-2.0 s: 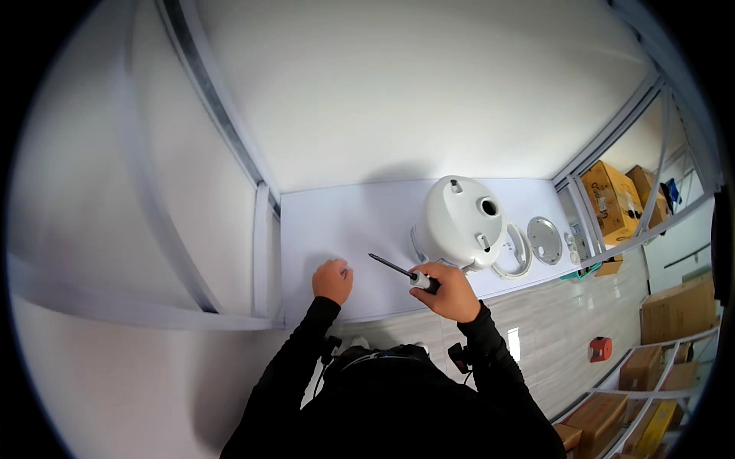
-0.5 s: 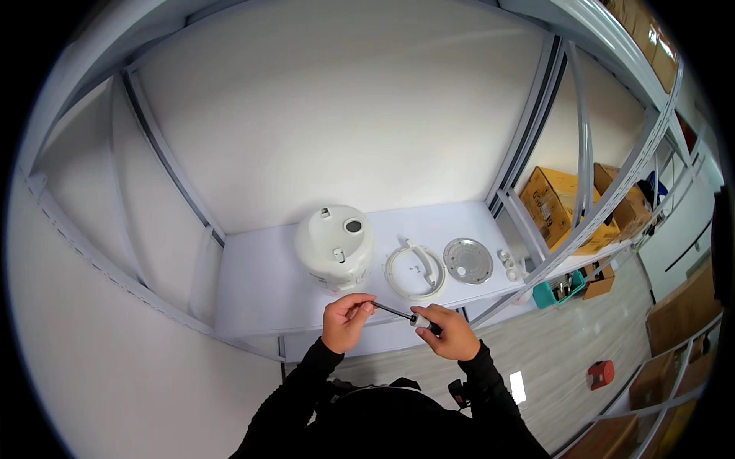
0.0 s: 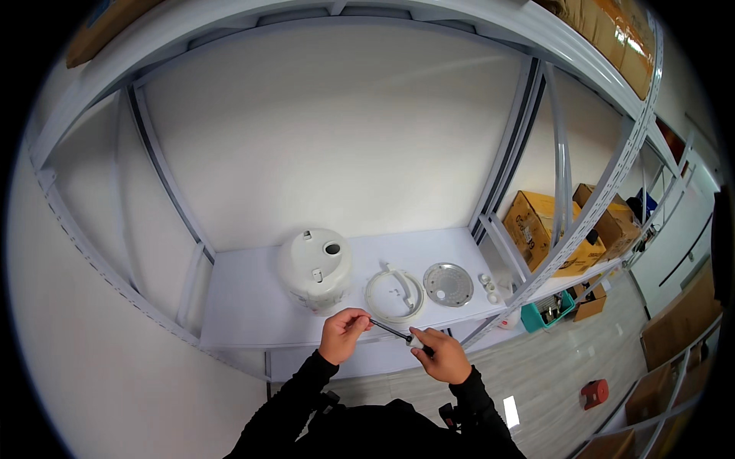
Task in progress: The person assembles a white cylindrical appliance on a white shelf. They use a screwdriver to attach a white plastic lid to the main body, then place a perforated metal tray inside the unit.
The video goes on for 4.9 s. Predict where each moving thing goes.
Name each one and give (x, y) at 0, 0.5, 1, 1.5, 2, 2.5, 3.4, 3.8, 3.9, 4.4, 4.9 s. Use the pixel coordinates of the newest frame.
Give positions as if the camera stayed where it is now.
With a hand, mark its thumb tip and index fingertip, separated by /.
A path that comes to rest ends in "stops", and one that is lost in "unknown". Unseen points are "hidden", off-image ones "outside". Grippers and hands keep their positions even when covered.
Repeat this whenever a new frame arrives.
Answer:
grey-handled screwdriver: (409, 339) (406, 335) (379, 338) (360, 340) (350, 341) stops
small metal screw: (369, 319) (366, 315) (355, 314) (346, 312) (338, 311) (332, 305) (329, 302) (329, 302) (328, 301) (328, 300) hidden
left hand: (364, 319)/(367, 317) (361, 312)/(362, 312) (342, 305)/(347, 311) (335, 310)/(339, 317) (335, 308)/(340, 314) (338, 312)/(345, 320) (340, 328)/(347, 323) (343, 326)/(346, 327) (343, 326)/(346, 326) (345, 330)/(346, 328) (343, 334)/(351, 330)
right hand: (415, 352)/(412, 331) (412, 349)/(409, 325) (393, 364)/(387, 332) (368, 361)/(363, 346) (352, 363)/(351, 349) (350, 363)/(350, 348) (346, 361)/(356, 348) (350, 372)/(365, 355) (353, 369)/(365, 356) (347, 369)/(361, 355) (350, 364)/(355, 359)

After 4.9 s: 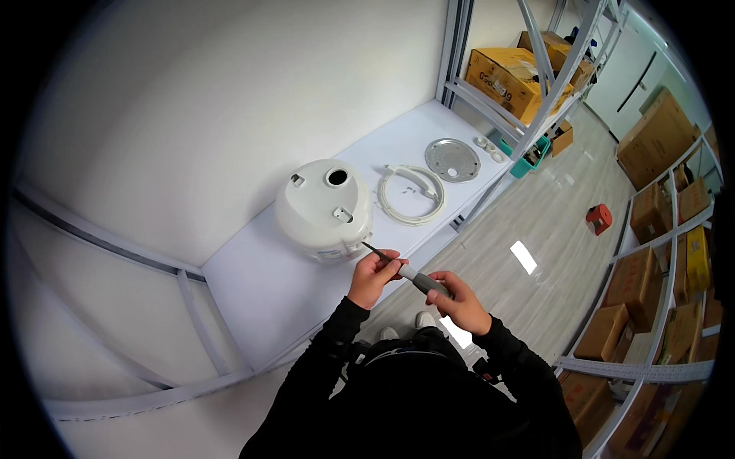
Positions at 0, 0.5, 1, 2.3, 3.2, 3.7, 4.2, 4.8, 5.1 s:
grey-handled screwdriver: (405, 271) (407, 270) (407, 269) (404, 267) (405, 267) (404, 267) (415, 282) (412, 195) (389, 150)
left hand: (393, 262)/(396, 254) (396, 260)/(399, 251) (396, 260)/(399, 251) (413, 279)/(416, 266) (410, 270)/(415, 262) (408, 267)/(406, 271) (376, 257)/(384, 260) (299, 255)/(294, 254) (309, 249)/(287, 252)
right hand: (430, 290)/(426, 280) (426, 296)/(427, 273) (427, 295)/(427, 274) (427, 293)/(430, 281) (429, 284)/(425, 277) (432, 284)/(426, 279) (440, 300)/(433, 288) (405, 224)/(404, 209) (391, 182)/(382, 169)

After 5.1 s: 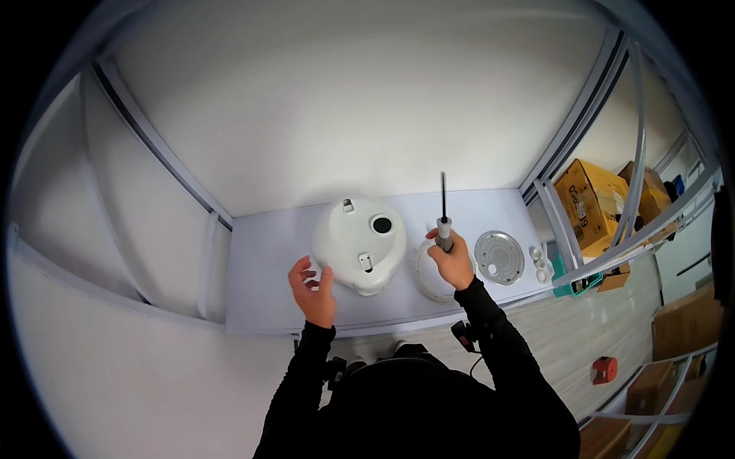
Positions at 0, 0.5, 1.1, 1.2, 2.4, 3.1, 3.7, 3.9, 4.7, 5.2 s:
grey-handled screwdriver: (444, 223) (406, 255) (407, 260) (407, 262) (389, 240) (299, 237) (312, 230) (301, 226) (298, 237) (301, 246)
curved white plastic handle: (456, 257) (456, 257) (446, 252) (446, 252) (460, 274) (416, 223) (416, 221) (422, 217) (387, 249) (383, 251)
left hand: (326, 269)/(308, 260) (428, 268)/(419, 248) (418, 270)/(414, 273) (418, 273)/(413, 276) (411, 244)/(400, 235) (318, 240)/(307, 242) (330, 237)/(320, 237) (325, 234)/(313, 233) (325, 247)/(307, 247) (330, 259)/(311, 255)
right hand: (429, 252)/(429, 236) (414, 288)/(413, 260) (445, 264)/(454, 256) (445, 263)/(454, 256) (448, 282)/(446, 257) (416, 250)/(407, 225) (406, 245)/(406, 218) (416, 250)/(423, 217) (382, 280)/(400, 252) (377, 280)/(394, 252)

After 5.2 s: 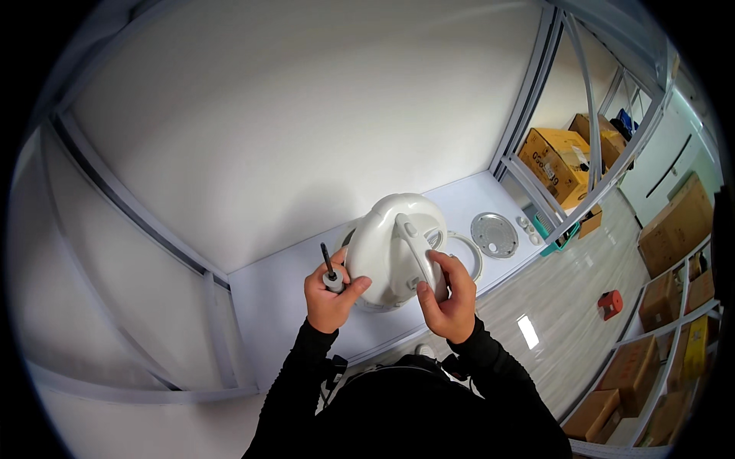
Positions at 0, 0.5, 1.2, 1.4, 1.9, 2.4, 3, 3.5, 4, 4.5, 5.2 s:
grey-handled screwdriver: (332, 277) (341, 283) (342, 281) (343, 279) (346, 278) (318, 278) (314, 324) (304, 329) (324, 326) (301, 315) (284, 288)
white rice cooker body: (385, 273) (385, 273) (385, 273) (385, 273) (385, 273) hidden hidden (358, 275) (357, 279) (360, 277) (375, 279)
white hinged cooker lid: (396, 249) (399, 249) (396, 247) (396, 246) (399, 240) (382, 248) (349, 267) (322, 273) (328, 270) (310, 258) (302, 232)
curved white plastic handle: (421, 255) (420, 251) (416, 247) (417, 246) (417, 243) (389, 257) (342, 273) (302, 274) (302, 272) (292, 257) hidden
left hand: (366, 280)/(345, 282) (370, 288)/(350, 289) (372, 280)/(353, 288) (373, 279)/(354, 285) (374, 279)/(354, 281) (345, 275)/(324, 277) (343, 311)/(316, 318) (338, 325)/(295, 309) (363, 322)/(295, 299) (337, 315)/(282, 287) (297, 286)/(296, 271)
right hand: (422, 284)/(432, 253) (419, 275)/(431, 245) (422, 285)/(423, 236) (421, 286)/(427, 235) (420, 281)/(461, 213) (388, 301)/(438, 238) (372, 326)/(383, 285) (357, 332)/(345, 318) (377, 313)/(357, 298) (402, 307)/(392, 294) (406, 323)/(390, 314)

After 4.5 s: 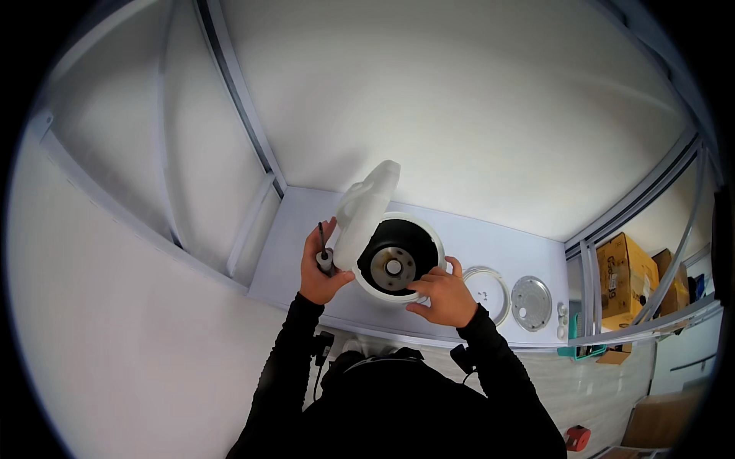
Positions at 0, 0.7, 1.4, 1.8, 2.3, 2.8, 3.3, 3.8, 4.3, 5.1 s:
grey-handled screwdriver: (325, 255) (328, 224) (324, 228) (341, 255) (440, 293) (529, 318) (534, 336) (537, 325) (543, 319) (534, 321)
white hinged cooker lid: (365, 213) (374, 188) (401, 182) (410, 173) stops
left hand: (355, 275)/(325, 221) (339, 230)/(347, 217) (350, 239)/(338, 212) (361, 271)/(356, 250) (453, 301)/(454, 294) (491, 324)/(490, 312) (479, 305)/(478, 298) (477, 300)/(474, 296) (487, 296)/(484, 293) (495, 292)/(499, 288)
right hand: (413, 307)/(413, 291) (406, 322)/(399, 305) (371, 320)/(372, 297) (369, 307)/(374, 285) (436, 343)/(447, 310) (526, 345)/(532, 328) (537, 356)/(544, 341) (541, 345)/(548, 329) (547, 339)/(554, 323) (540, 341)/(547, 325)

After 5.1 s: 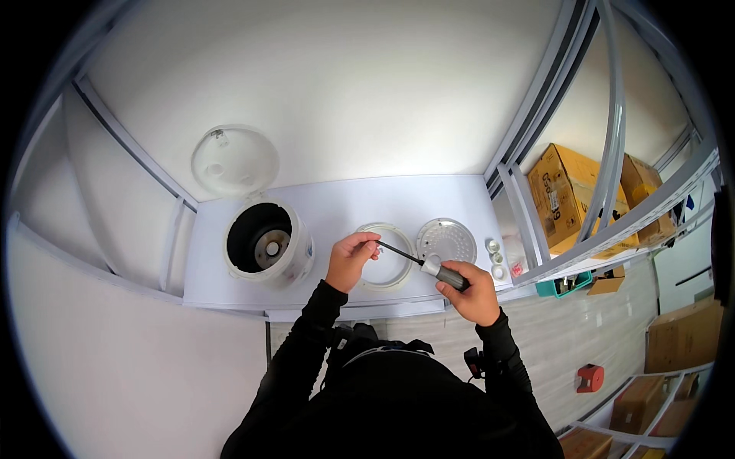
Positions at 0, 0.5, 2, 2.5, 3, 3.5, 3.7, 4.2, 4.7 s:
grey-handled screwdriver: (425, 264) (425, 271) (287, 220) (277, 218) (274, 214) stops
small metal screw: (377, 241) (375, 252) (257, 183) (257, 182) (257, 180) (255, 179) hidden hidden hidden
left hand: (371, 243)/(377, 238) (370, 253)/(375, 251) (275, 219)/(285, 216) (276, 223)/(286, 223) (274, 218)/(284, 218) (270, 222)/(283, 214) (270, 221)/(283, 212) (267, 221)/(281, 209) (276, 224)/(283, 209)
right hand: (440, 285)/(445, 265) (443, 290)/(446, 271) (296, 249)/(303, 229) (273, 245)/(281, 225) (267, 241)/(278, 223) (263, 240)/(277, 224) (255, 247)/(273, 220) (263, 243)/(275, 226) (261, 249)/(270, 226)

